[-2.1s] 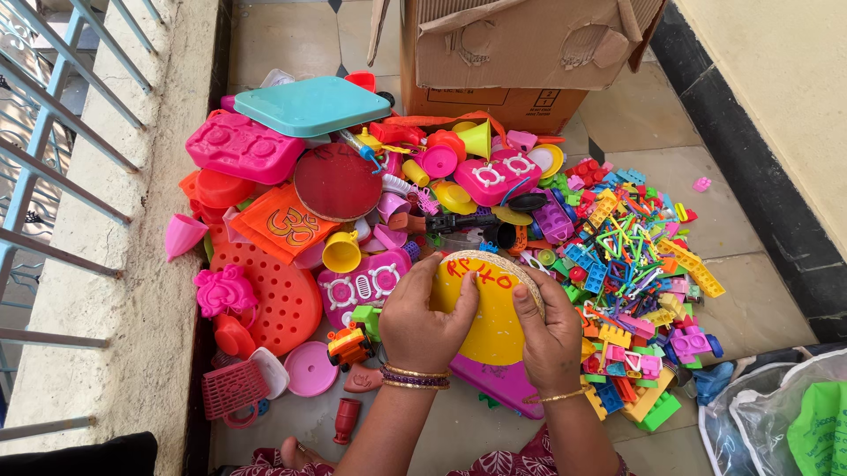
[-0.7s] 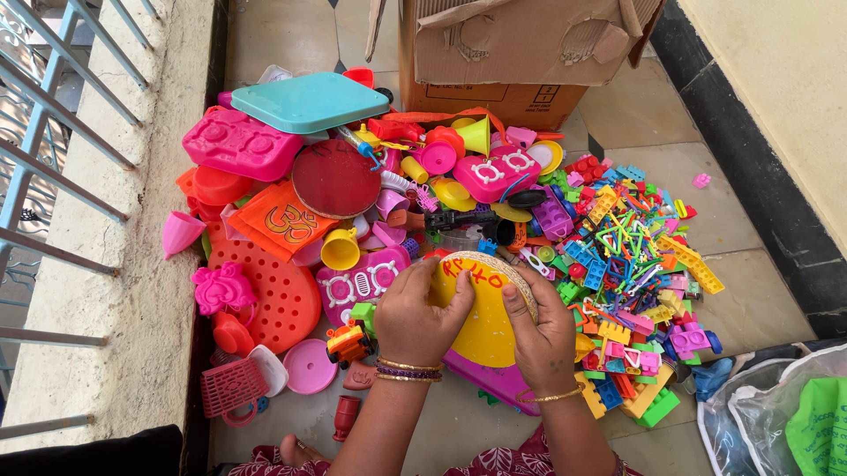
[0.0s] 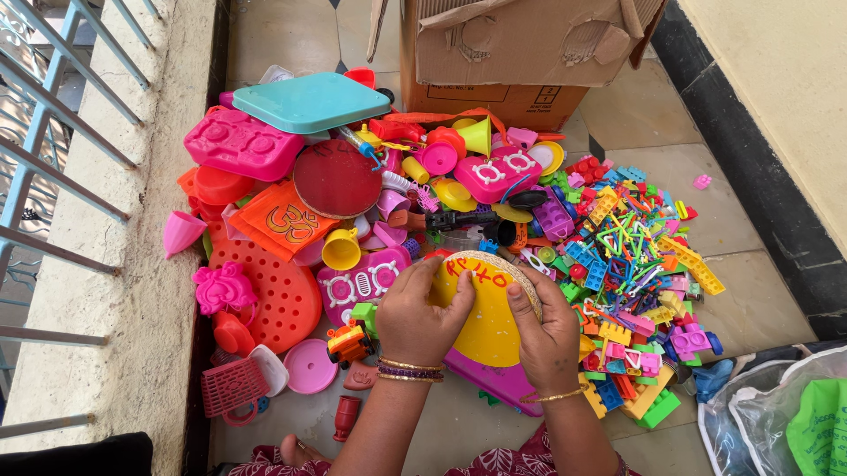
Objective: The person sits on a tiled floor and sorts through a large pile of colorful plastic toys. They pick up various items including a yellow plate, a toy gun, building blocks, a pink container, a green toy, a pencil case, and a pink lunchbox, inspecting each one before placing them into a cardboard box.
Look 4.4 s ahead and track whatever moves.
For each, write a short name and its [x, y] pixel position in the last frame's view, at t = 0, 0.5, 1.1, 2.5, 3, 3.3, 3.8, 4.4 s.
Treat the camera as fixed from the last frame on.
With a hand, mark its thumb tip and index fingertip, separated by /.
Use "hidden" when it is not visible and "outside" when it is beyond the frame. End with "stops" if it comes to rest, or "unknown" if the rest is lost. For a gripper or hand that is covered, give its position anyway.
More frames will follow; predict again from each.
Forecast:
left hand: [465, 272]/[438, 258] [448, 266]/[432, 258] [464, 276]/[435, 263] [459, 274]/[433, 265] [451, 269]/[432, 260] [463, 275]/[433, 264] stops

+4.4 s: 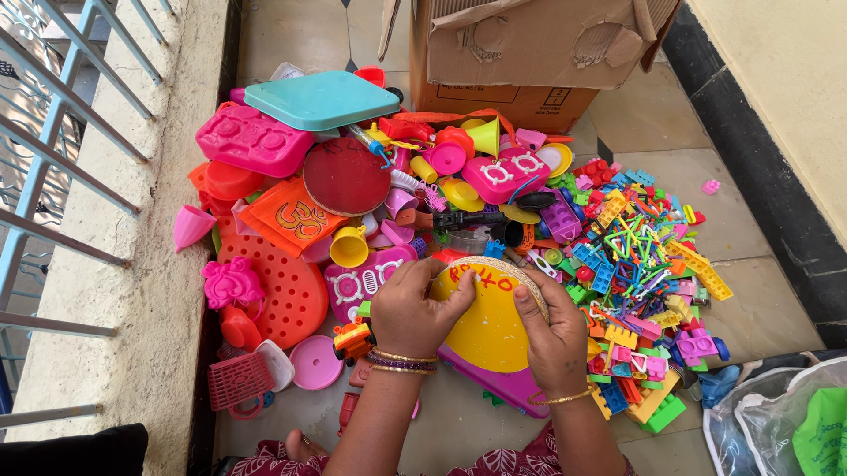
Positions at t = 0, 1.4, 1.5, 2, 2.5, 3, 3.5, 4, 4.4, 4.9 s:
left hand: [466, 272]/[440, 265] [447, 260]/[433, 272] [455, 262]/[437, 270] [466, 272]/[439, 269] [447, 261]/[433, 274] [459, 270]/[439, 269] [453, 265]/[445, 265] [474, 275]/[448, 258] stops

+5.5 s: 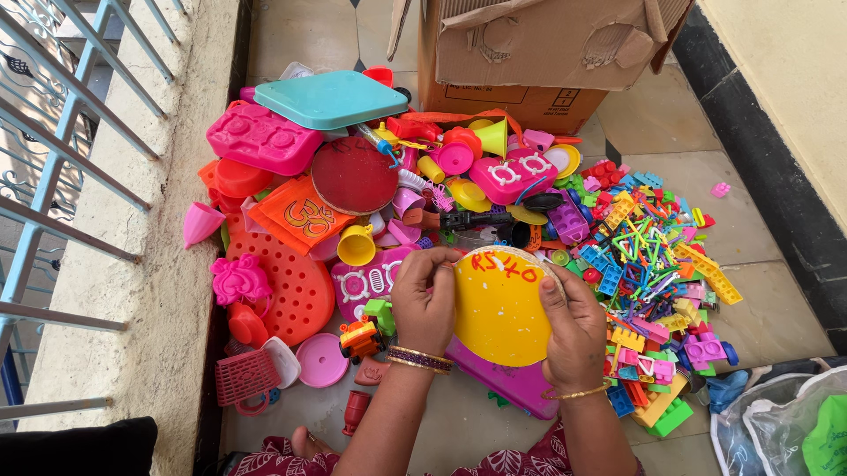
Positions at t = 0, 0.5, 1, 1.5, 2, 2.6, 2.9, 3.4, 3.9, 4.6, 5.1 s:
yellow round plate marked Rs 40: [504, 305] [508, 299] [510, 296] [504, 301] [505, 303] [505, 303] [502, 305] [512, 295] [525, 290] [515, 295] [508, 298]
left hand: [442, 266]/[452, 260] [438, 256]/[447, 259] [483, 271]/[453, 248] [482, 276]/[457, 248] [480, 276]/[457, 249] [481, 276]/[457, 252] [451, 262]/[447, 257] [414, 256]/[425, 256] [448, 256]/[457, 261] [467, 265]/[462, 252] [460, 261]/[453, 254]
right hand: [551, 282]/[538, 265] [571, 274]/[555, 263] [575, 273]/[559, 263] [559, 283]/[548, 265] [559, 284]/[548, 266] [560, 282]/[548, 266] [553, 285]/[540, 267] [580, 274]/[560, 262] [592, 271]/[565, 255] [585, 280]/[563, 262] [566, 289]/[555, 267]

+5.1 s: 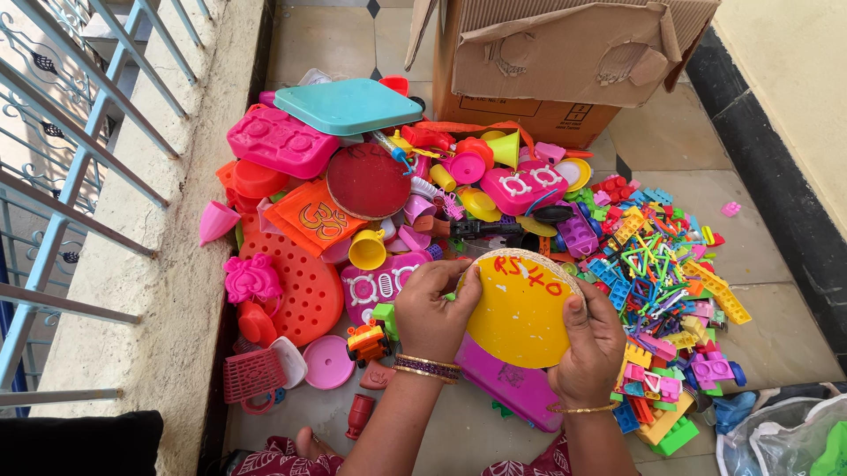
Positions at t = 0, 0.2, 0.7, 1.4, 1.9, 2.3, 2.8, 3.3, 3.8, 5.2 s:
yellow round plate marked Rs 40: [520, 308] [518, 310] [488, 281] outside hidden hidden hidden hidden hidden hidden
black toy gun with brown grip: [479, 230] [479, 230] [479, 230] [479, 230] [469, 230] [491, 252] [488, 304] [488, 303] [488, 299] [508, 282]
left hand: [474, 270]/[467, 263] [472, 271]/[465, 264] [383, 257]/[399, 263] [407, 250]/[402, 246] [408, 252]/[403, 248] [454, 263]/[416, 247] [493, 288]/[430, 233] [494, 281]/[434, 234] [503, 290]/[435, 234] [525, 305]/[476, 234]
right hand: [578, 301]/[567, 279] [576, 299]/[565, 280] [534, 284]/[510, 269] [567, 8]/outside [481, 227]/[485, 206] [510, 282]/[516, 268] [516, 344]/[519, 320] [515, 336]/[520, 312] [515, 336]/[521, 311] [520, 320]/[519, 300]

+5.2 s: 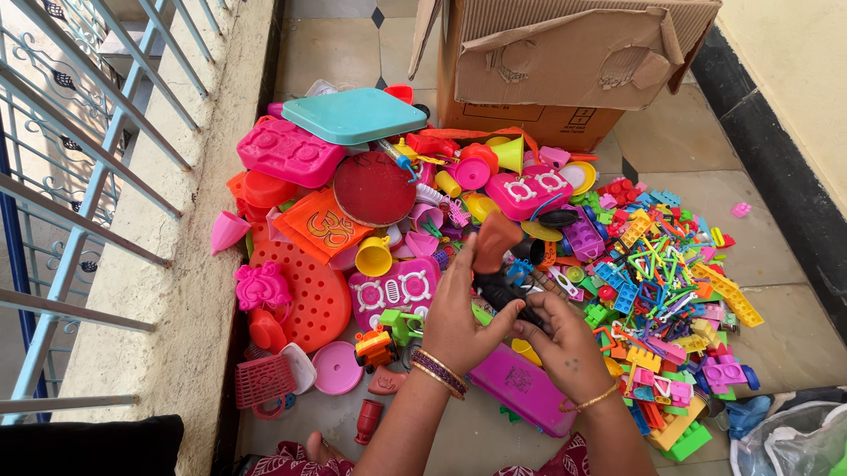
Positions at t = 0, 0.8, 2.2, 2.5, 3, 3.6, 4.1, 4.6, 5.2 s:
black toy gun with brown grip: [502, 284] [518, 303] [527, 272] [528, 271] [529, 273] [523, 274] [522, 275] [532, 266] [508, 272]
left hand: [517, 307]/[466, 238] [499, 321]/[499, 277] [535, 318]/[519, 289] [540, 321]/[519, 295] [535, 316]/[520, 296] [528, 313]/[515, 298] [528, 313]/[515, 299] [519, 305]/[513, 288] [479, 277]/[464, 259]
right hand: [515, 322]/[515, 303] [536, 340]/[545, 301] [508, 325]/[541, 289] [506, 326]/[543, 291] [508, 319]/[543, 293] [501, 319]/[538, 291] [503, 319]/[534, 292] [514, 312]/[549, 285] [519, 296]/[531, 286]

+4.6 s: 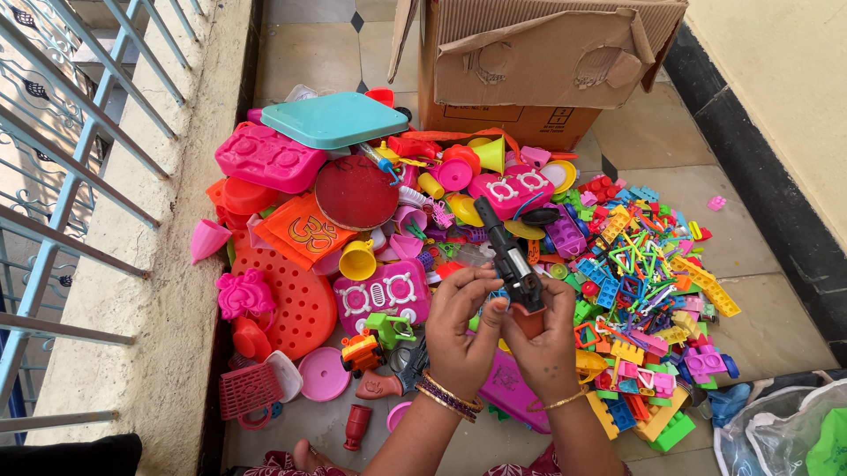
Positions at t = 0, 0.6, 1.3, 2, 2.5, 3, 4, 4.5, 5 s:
black toy gun with brown grip: [513, 264] [497, 271] hidden hidden hidden hidden hidden hidden hidden
blue plastic toy cart frame: [489, 285] [489, 285] [489, 285] [484, 293] [500, 312] [501, 296] [511, 298] stops
left hand: [503, 304]/[497, 287] [464, 277]/[448, 259] [431, 265]/[425, 257] [443, 271]/[436, 261] [510, 322]/[486, 285] [489, 304]/[484, 284] [486, 299]/[483, 295] [499, 293]/[479, 268] [498, 297]/[476, 269]
right hand: [499, 311]/[533, 282] [504, 294]/[516, 284] [535, 61]/[534, 57] [491, 276]/[488, 257] [522, 310]/[530, 290] [536, 318]/[541, 281] [525, 326]/[532, 292] [522, 323]/[536, 289] [531, 317]/[545, 292]

